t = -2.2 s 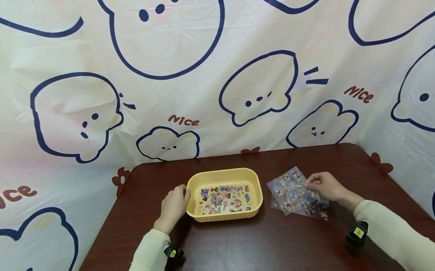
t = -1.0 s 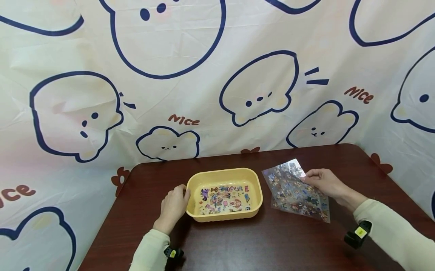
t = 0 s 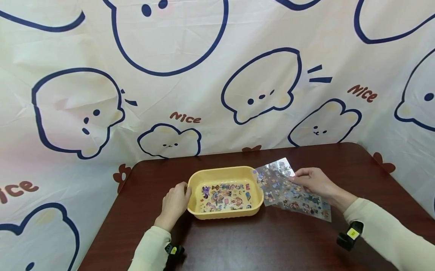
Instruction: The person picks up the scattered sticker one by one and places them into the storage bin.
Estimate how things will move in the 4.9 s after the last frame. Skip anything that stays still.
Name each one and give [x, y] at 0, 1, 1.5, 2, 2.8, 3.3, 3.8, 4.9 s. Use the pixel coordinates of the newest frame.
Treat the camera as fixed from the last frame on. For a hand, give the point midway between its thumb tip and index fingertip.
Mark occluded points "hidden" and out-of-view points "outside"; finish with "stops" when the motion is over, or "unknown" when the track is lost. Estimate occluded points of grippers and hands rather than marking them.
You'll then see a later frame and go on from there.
clear cartoon sticker sheet: [275, 181] [263, 184] [258, 183] [249, 185] [241, 188] [238, 191] [234, 193] [231, 195]
right hand: [287, 181] [273, 181] [266, 182] [258, 183] [249, 184] [247, 187] [245, 190] [243, 189]

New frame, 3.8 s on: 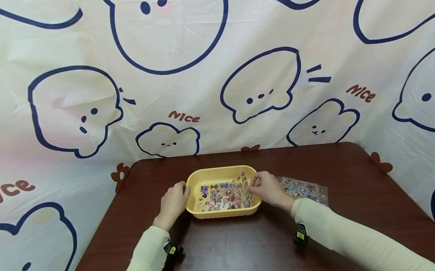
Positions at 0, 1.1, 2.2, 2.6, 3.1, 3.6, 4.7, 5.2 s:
right hand: [244, 189] [242, 188] [245, 189] [249, 187] [255, 185] [264, 183] [280, 184] [287, 186]

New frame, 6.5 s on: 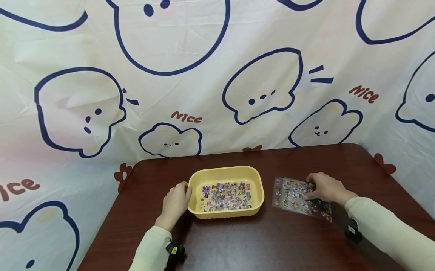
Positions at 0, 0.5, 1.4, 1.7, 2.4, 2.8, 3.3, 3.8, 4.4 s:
clear cartoon sticker sheet: [308, 200] [308, 200] [306, 199] [307, 196] [308, 195] [305, 192] [300, 189] [296, 185] [288, 181]
right hand: [301, 190] [302, 190] [305, 184] [307, 186] [310, 189] [309, 188] [307, 187] [304, 182] [298, 178]

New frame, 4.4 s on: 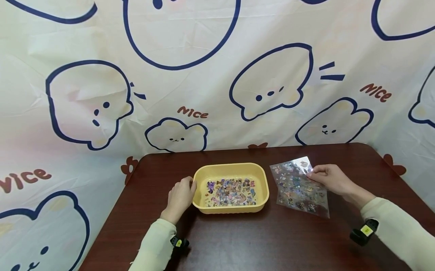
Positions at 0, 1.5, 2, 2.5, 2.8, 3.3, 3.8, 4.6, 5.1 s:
clear cartoon sticker sheet: [294, 179] [264, 183] [256, 184] [247, 187] [242, 189] [236, 191] [231, 192] stops
right hand: [303, 177] [271, 182] [262, 181] [256, 182] [252, 183] [251, 180] [252, 181] [260, 181] [266, 181]

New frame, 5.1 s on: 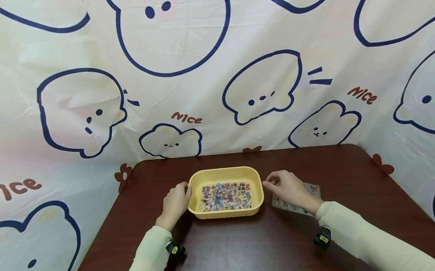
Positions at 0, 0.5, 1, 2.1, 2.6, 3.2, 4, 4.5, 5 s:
right hand: [260, 184] [269, 184] [276, 185] [289, 188] [296, 189] [300, 190] stops

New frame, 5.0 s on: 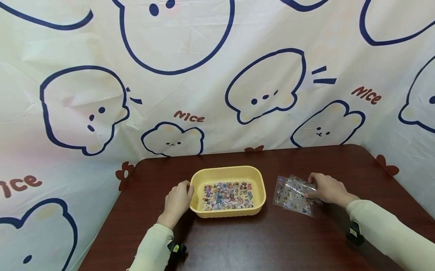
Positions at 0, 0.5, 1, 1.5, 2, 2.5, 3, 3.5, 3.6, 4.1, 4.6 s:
clear cartoon sticker sheet: [301, 196] [302, 195] [303, 196] [302, 195] [300, 189] [298, 181] [290, 178] [282, 182] [280, 182] [275, 182] [269, 184]
right hand: [303, 190] [305, 191] [306, 188] [309, 190] [310, 185] [308, 180] [301, 179] [292, 182] [291, 183] [284, 184] [276, 185]

